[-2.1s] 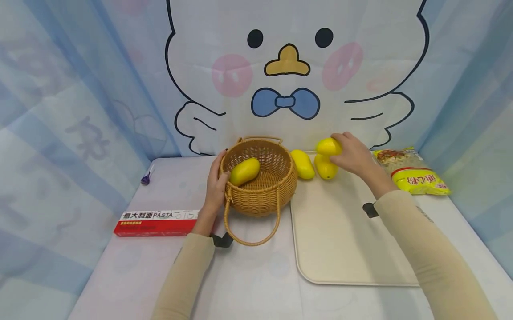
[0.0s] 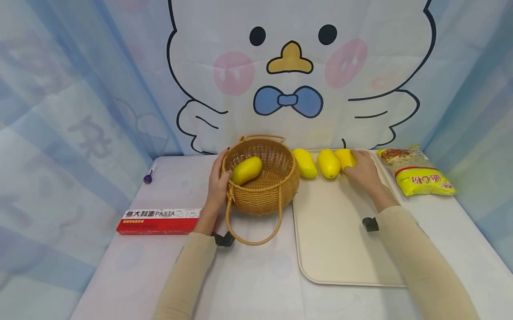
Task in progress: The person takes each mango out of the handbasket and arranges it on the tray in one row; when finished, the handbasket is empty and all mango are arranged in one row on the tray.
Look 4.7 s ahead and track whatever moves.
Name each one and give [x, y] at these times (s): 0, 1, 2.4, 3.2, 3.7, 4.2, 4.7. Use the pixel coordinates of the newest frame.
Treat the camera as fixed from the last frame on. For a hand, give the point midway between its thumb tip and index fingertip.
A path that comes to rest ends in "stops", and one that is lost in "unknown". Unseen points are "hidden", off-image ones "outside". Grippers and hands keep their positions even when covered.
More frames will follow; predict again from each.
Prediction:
right hand: [349, 159] [341, 150] [286, 147] [258, 162] [254, 166] [249, 168] [250, 170]

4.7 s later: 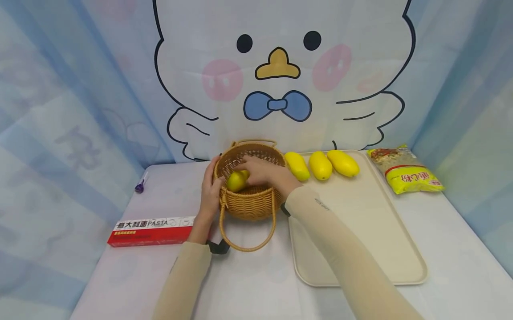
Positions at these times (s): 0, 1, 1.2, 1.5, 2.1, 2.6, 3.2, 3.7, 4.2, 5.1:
yellow mango: [237, 180] [249, 186] [246, 184] [243, 178] [239, 167] [242, 160] [256, 147] [280, 135] [305, 132] [346, 135]
right hand: [242, 175] [252, 181] [250, 179] [246, 174] [242, 165] [247, 158] [259, 146] [283, 133] [307, 130] [347, 134]

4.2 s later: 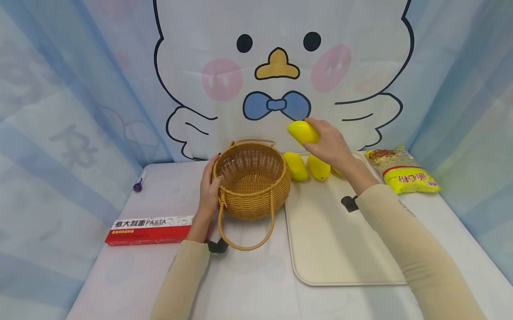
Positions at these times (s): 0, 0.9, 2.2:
yellow mango: [304, 132] [344, 135] [362, 162]
right hand: [306, 131] [345, 135] [362, 157]

